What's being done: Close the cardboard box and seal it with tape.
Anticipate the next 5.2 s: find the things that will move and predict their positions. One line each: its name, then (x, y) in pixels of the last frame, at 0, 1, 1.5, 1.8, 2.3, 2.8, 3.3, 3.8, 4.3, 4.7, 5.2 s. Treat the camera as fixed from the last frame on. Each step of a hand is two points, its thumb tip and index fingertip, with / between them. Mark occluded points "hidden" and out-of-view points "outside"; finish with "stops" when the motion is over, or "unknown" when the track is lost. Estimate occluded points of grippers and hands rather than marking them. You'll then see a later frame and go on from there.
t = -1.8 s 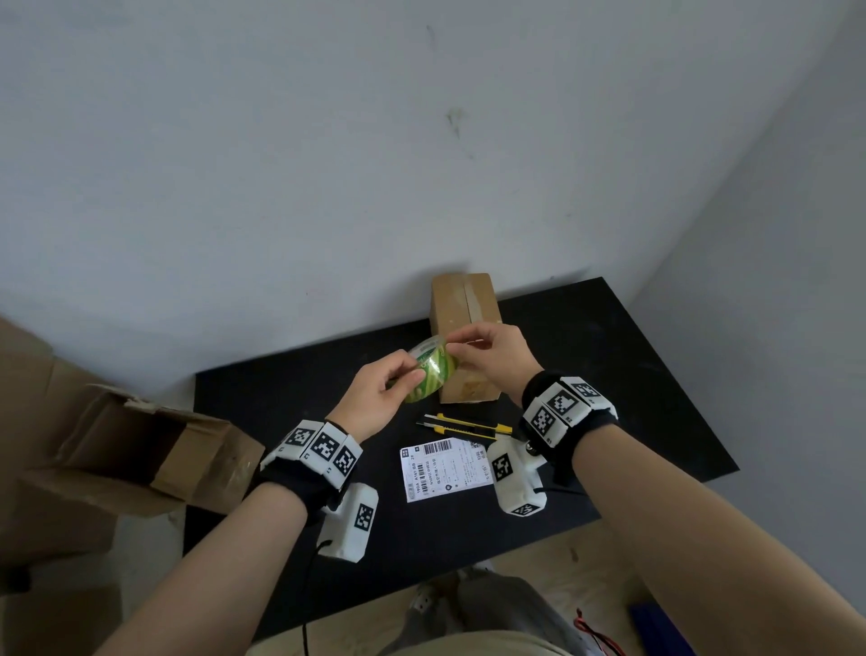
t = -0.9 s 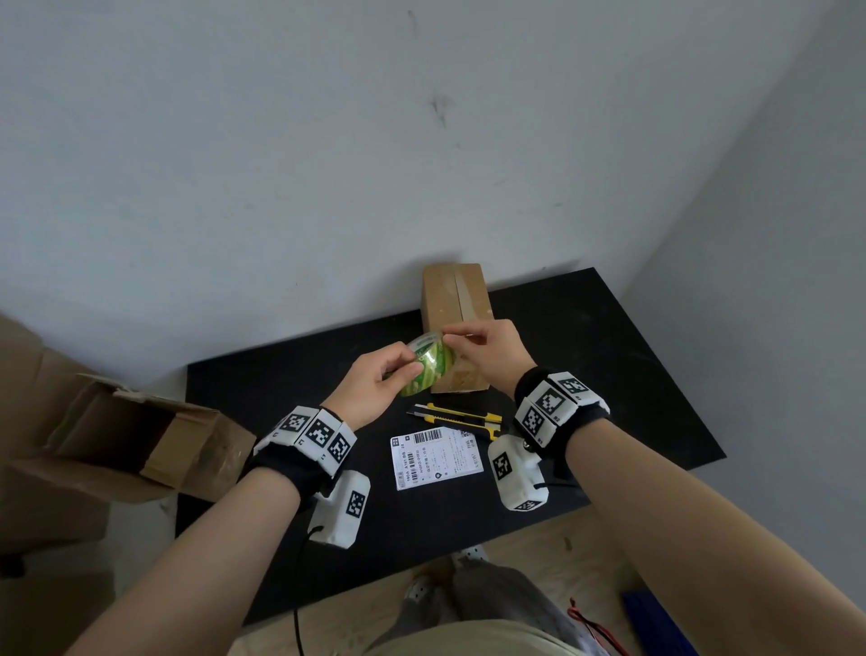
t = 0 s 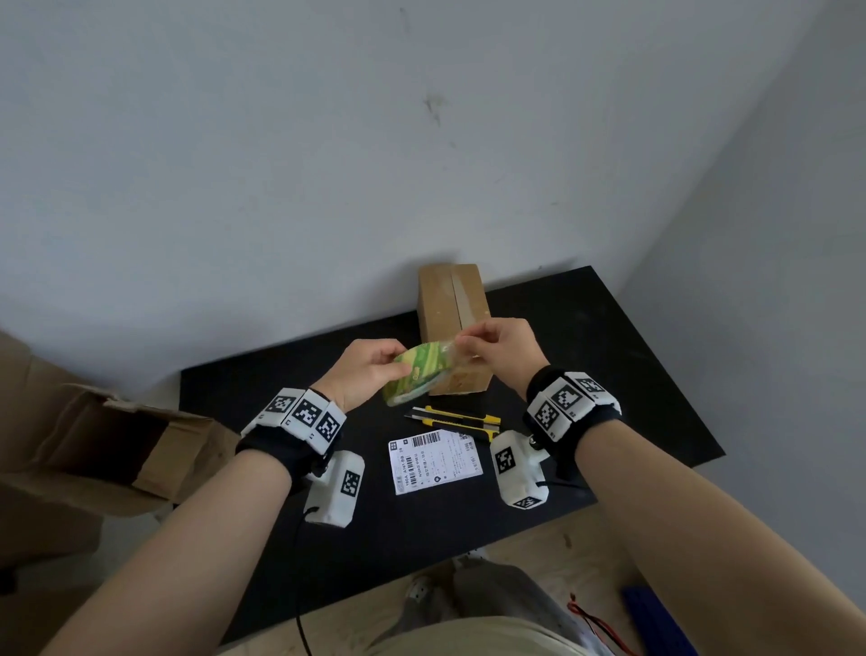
roll of clear tape with green core: (418, 372) (402, 374) (406, 378) (415, 383) (413, 383) (405, 384) (400, 376) (391, 388) (389, 389) (385, 387) (391, 393)
yellow and black utility knife: (455, 421) (455, 421) (455, 421) (455, 421) (455, 421) (455, 421) (455, 421) (455, 421) (452, 427) (464, 418) (449, 398)
left hand: (412, 364)/(414, 372) (431, 352)/(412, 368) (439, 342)/(405, 377) (447, 346)/(412, 379) (443, 344)/(413, 364) (413, 372)/(419, 364) (416, 377)/(416, 363) (412, 378)/(410, 366) (410, 378)/(410, 366) (406, 372)/(405, 369) (408, 364)/(410, 370)
right hand: (460, 341)/(458, 337) (494, 345)/(502, 348) (492, 347)/(502, 352) (497, 343)/(505, 346) (500, 343)/(530, 314) (468, 389)/(444, 340) (470, 382)/(445, 339) (473, 422)/(471, 405) (482, 438)/(472, 415) (484, 433)/(483, 414) (461, 429)/(455, 400)

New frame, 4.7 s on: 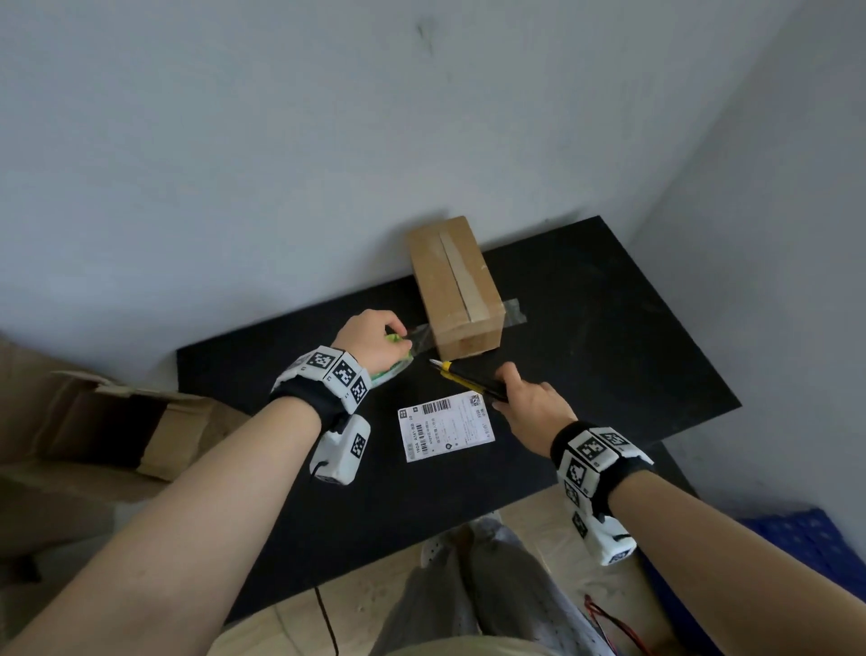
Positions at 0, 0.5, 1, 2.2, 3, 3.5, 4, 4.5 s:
roll of clear tape with green core: (390, 357) (396, 364) (398, 361) (378, 378) (403, 382) stops
yellow and black utility knife: (474, 384) (458, 365) (442, 365) (456, 412) (476, 422) stops
left hand: (410, 340)/(409, 337) (412, 332)/(415, 338) (404, 332)/(409, 339) (404, 399)/(409, 359) (433, 337)/(437, 322) (441, 328)/(433, 314) (436, 340)/(437, 306) (432, 335)/(438, 311)
right hand: (495, 398)/(493, 379) (472, 397)/(464, 366) (470, 400)/(461, 371) (475, 426)/(468, 373) (501, 372)/(491, 328) (516, 351)/(513, 304) (511, 321)/(496, 296) (508, 316)/(492, 296)

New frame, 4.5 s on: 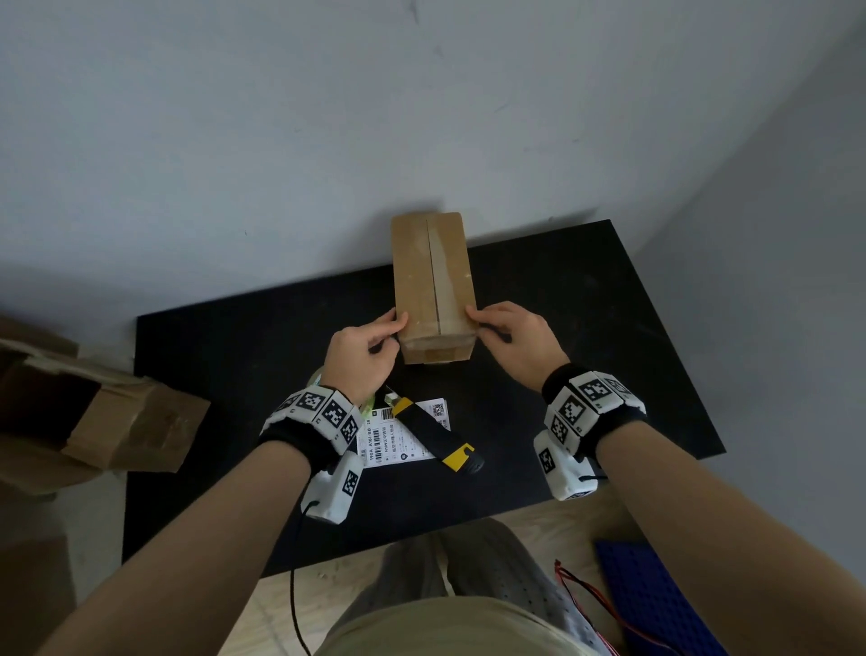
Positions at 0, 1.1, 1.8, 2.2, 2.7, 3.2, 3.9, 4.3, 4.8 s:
small brown cardboard box: (434, 285) (434, 285) (424, 290) (444, 324) (449, 304) (443, 295) stops
left hand: (395, 341)/(406, 316) (409, 350)/(413, 319) (371, 334)/(402, 309) (391, 352)/(422, 264) (427, 347)/(402, 263) (400, 324)/(406, 299) (407, 341)/(411, 321) (359, 402)/(362, 398) (332, 437)/(346, 397)
right hand: (481, 330)/(468, 305) (434, 344)/(470, 312) (415, 344)/(474, 295) (476, 374)/(483, 292) (499, 319)/(508, 291) (468, 333)/(478, 301) (479, 324)/(477, 308) (424, 396)/(425, 378) (411, 458)/(403, 434)

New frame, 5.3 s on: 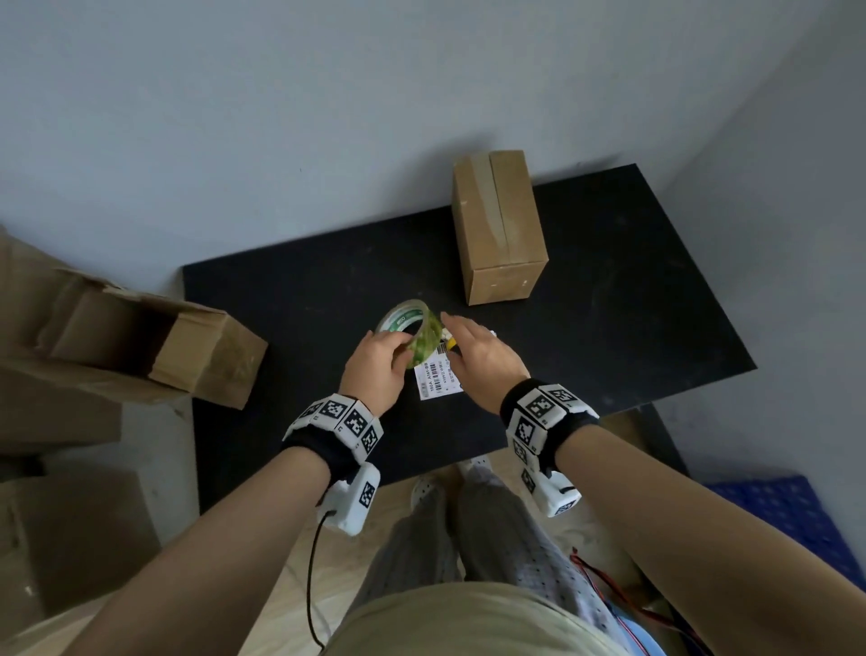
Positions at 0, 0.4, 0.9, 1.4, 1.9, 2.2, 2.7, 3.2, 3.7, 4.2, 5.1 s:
small brown cardboard box: (498, 226) (498, 226) (498, 226) (498, 226) (498, 226) (498, 226) (498, 226) (498, 226) (504, 220) (502, 211) (509, 212)
roll of clear tape with green core: (409, 334) (416, 322) (438, 324) (457, 325) (466, 313) (449, 298) (438, 280) (442, 279) (470, 285) (477, 285) (453, 278)
left hand: (408, 349)/(413, 335) (413, 327)/(419, 312) (429, 330)/(433, 313) (447, 320)/(447, 324) (450, 306)/(454, 320) (457, 282)/(437, 300) (460, 252)/(441, 268) (460, 256)/(444, 270) (497, 255)/(460, 288) (508, 255)/(466, 286) (467, 276)/(462, 270)
right hand: (453, 350)/(443, 310) (443, 339)/(429, 296) (464, 304)/(460, 296) (472, 295)/(467, 295) (496, 270)/(496, 273) (524, 251)/(522, 257) (551, 247)/(553, 257) (541, 246)/(549, 258) (544, 241)/(564, 246) (518, 254)/(514, 210) (540, 280)/(494, 227)

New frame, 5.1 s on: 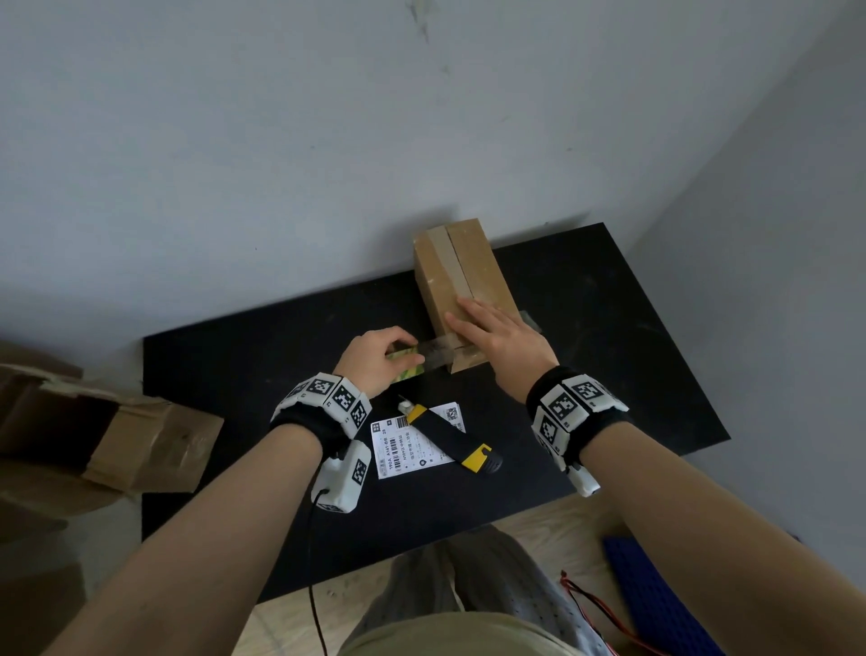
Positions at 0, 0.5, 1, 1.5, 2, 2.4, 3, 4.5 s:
roll of clear tape with green core: (403, 363) (396, 370) (392, 377) (390, 383) (394, 381) (399, 374) (402, 377) (377, 375)
yellow and black utility knife: (451, 437) (451, 437) (430, 426) (456, 430) (444, 416) (447, 422) (453, 427) (463, 433)
left hand: (421, 356)/(418, 346) (416, 356)/(414, 347) (414, 361)/(412, 349) (413, 363)/(410, 356) (406, 354)/(407, 359) (407, 354)/(407, 362) (410, 356)/(410, 358) (401, 368)/(390, 366)
right hand: (496, 359)/(447, 307) (477, 394)/(460, 372) (439, 446)/(442, 404) (456, 454)/(458, 416) (437, 414)/(433, 411) (440, 419)/(438, 428) (470, 442)/(462, 415) (468, 367)/(449, 315)

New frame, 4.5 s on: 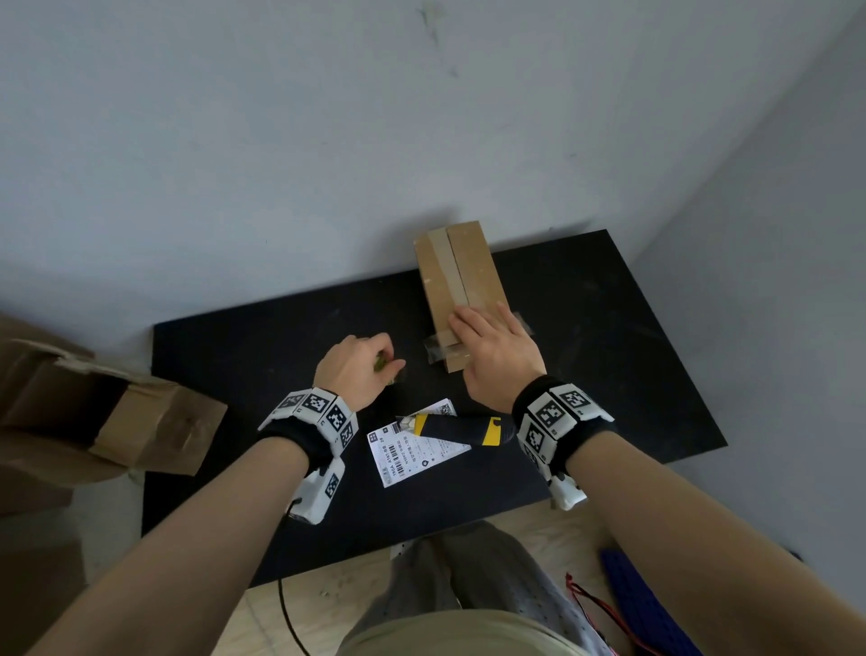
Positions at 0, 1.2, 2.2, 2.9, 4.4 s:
roll of clear tape with green core: (377, 367) (364, 387) stops
left hand: (401, 359)/(390, 357) (421, 355)/(425, 345) (447, 337)/(441, 314) (454, 345)/(454, 311) (454, 347)/(450, 319)
right hand: (467, 361)/(450, 309) (508, 369)/(493, 307) (539, 355)/(526, 304) (522, 332)/(510, 307) (474, 344)/(497, 307)

